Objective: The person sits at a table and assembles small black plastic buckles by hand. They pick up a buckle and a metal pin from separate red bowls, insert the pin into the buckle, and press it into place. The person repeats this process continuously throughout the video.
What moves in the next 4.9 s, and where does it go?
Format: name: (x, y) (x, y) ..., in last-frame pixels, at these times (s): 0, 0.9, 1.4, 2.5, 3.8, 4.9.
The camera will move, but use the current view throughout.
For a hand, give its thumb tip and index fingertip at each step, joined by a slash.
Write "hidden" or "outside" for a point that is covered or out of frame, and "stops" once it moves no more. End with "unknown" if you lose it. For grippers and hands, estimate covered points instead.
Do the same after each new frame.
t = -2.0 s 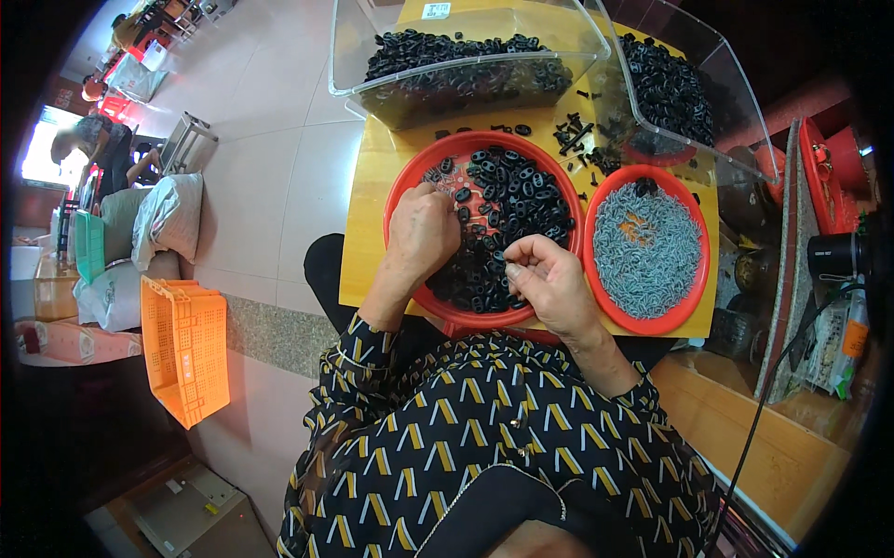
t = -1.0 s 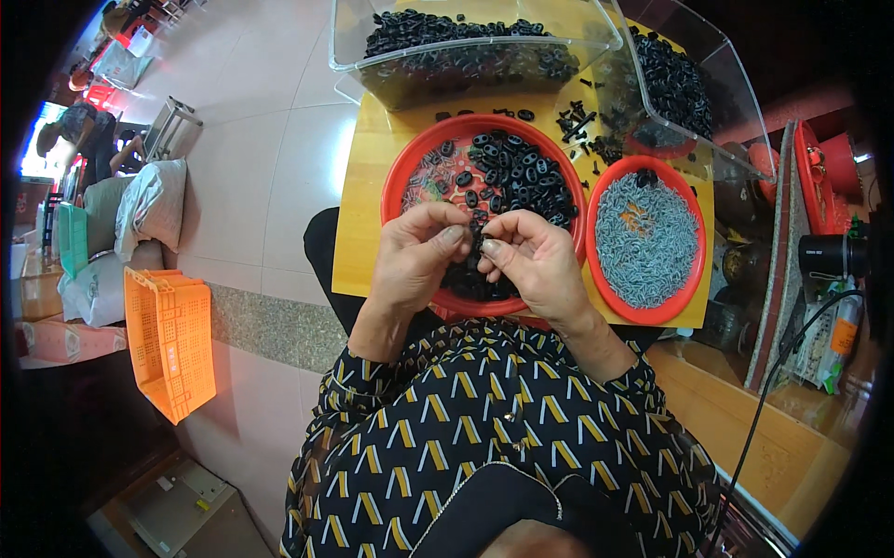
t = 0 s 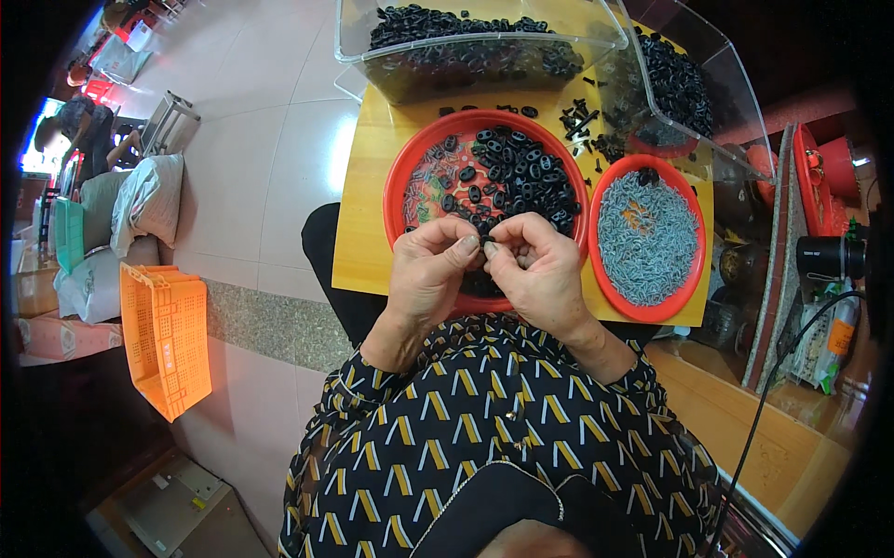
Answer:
black oval plastic buckle: hidden hidden hidden hidden (495, 232) (474, 234)
small metal pin with black insert: (485, 241) (503, 226) (501, 239) (503, 243) (512, 222) (506, 233)
left hand: (469, 241)/(474, 237) (450, 229)/(456, 212) (492, 243)/(495, 243) (496, 251)/(493, 249) (491, 246)/(493, 230) (474, 245)/(478, 219)
right hand: (491, 249)/(496, 241) (510, 230)/(509, 223) (507, 241)/(511, 233) (508, 248)/(508, 243) (525, 222)/(517, 210) (520, 228)/(515, 225)

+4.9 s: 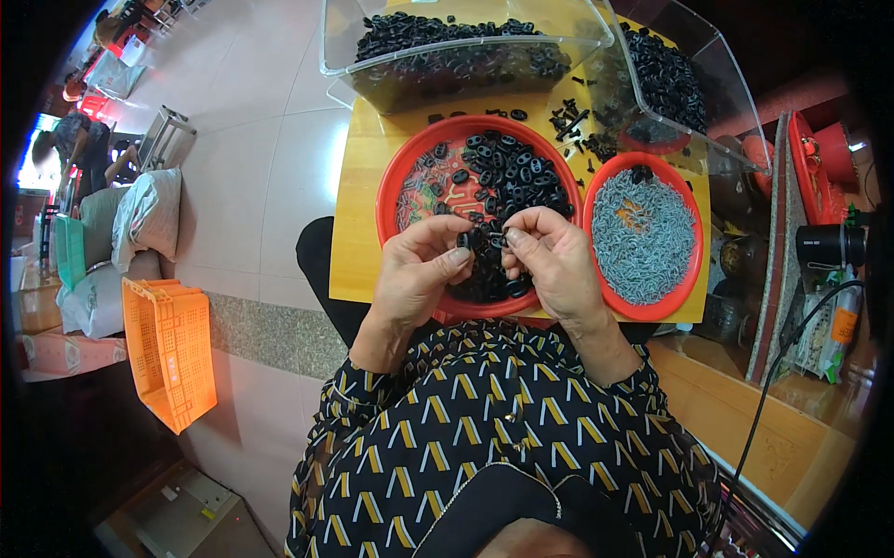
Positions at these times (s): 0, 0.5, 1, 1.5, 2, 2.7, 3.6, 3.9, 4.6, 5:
black oval plastic buckle: (465, 241) (467, 247) (473, 249) (479, 251) (478, 250) (473, 254) (472, 257) (472, 250) (477, 258) hidden
small metal pin with black insert: (497, 239) (488, 245) (490, 246) (487, 247) (486, 246) (482, 250) hidden hidden hidden hidden
left hand: (466, 252)/(468, 226) (470, 263)/(468, 231) (477, 266)/(475, 234) (483, 269)/(480, 238) (477, 262)/(476, 234) (471, 267)/(470, 239) (477, 264)/(477, 243) (472, 264)/(473, 232) (477, 276)/(475, 241) (423, 253)/(417, 229)
right hand: (511, 234)/(506, 230) (494, 249)/(497, 243) (495, 250)/(496, 243) (491, 253)/(491, 248) (496, 248)/(492, 244) (490, 253)/(489, 250) (482, 251)/(484, 253) (488, 242)/(481, 243) (482, 260)/(481, 260) (603, 146)/(598, 141)

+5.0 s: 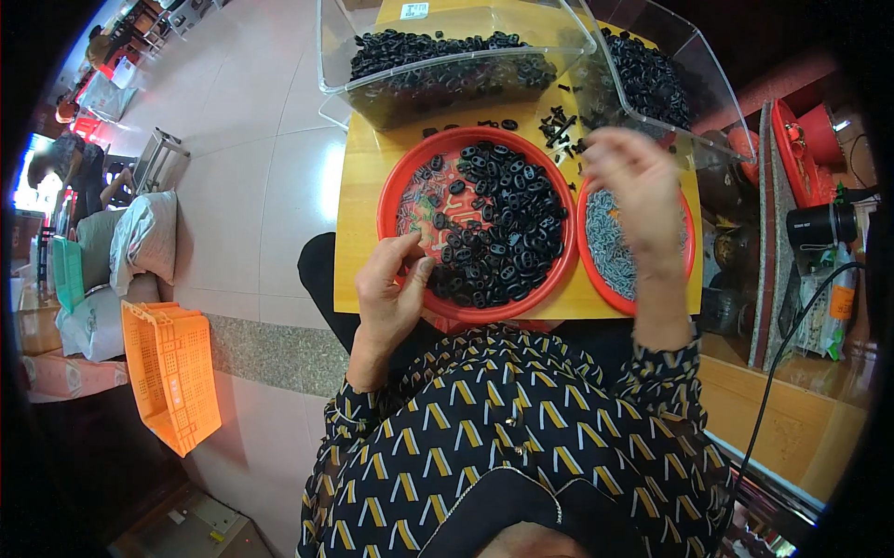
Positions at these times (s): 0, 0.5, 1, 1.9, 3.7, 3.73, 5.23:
small metal pin with black insert: hidden hidden hidden hidden (467, 227) (467, 229) (518, 220)
left hand: (427, 261)/(420, 238) (404, 240)/(402, 223) (421, 235)/(421, 229) (416, 218)/(416, 210) (446, 239)/(444, 227) (447, 239)/(445, 224) (422, 219)/(420, 205)
right hand: (595, 149)/(590, 144) (486, 222)/(484, 217) (487, 228)/(481, 219) (480, 236)/(473, 221) (476, 227)/(471, 219) (477, 231)/(471, 222) (519, 226)/(517, 220)

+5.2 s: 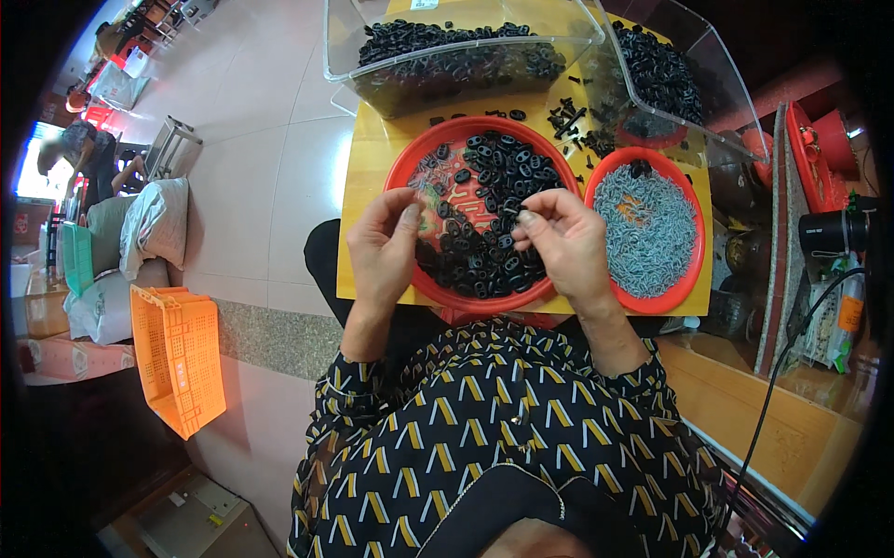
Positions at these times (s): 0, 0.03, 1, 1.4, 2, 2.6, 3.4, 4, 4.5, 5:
black oval plastic buckle: hidden hidden hidden (459, 233) (460, 227) (471, 238) (472, 245) (464, 236) (468, 241) (477, 246)
small metal pin with black insert: (520, 211) (526, 209) (533, 219) (527, 226) (507, 237) (489, 236) stops
left hand: (423, 208)/(421, 194) (420, 208)/(419, 196) (428, 203)/(427, 191) (446, 234)/(451, 218) (460, 228)/(456, 214) (466, 244)/(470, 226) (465, 250)/(476, 231) (458, 244)/(462, 221) (466, 248)/(468, 225) (476, 253)/(481, 235)
right hand: (521, 217)/(519, 211) (526, 216)/(523, 210) (537, 222)/(531, 215) (533, 229)/(526, 222) (516, 235)/(508, 231) (504, 232)/(494, 227) (498, 232)/(490, 229) (497, 237)/(495, 234) (491, 241)/(493, 236) (489, 247)/(490, 243)

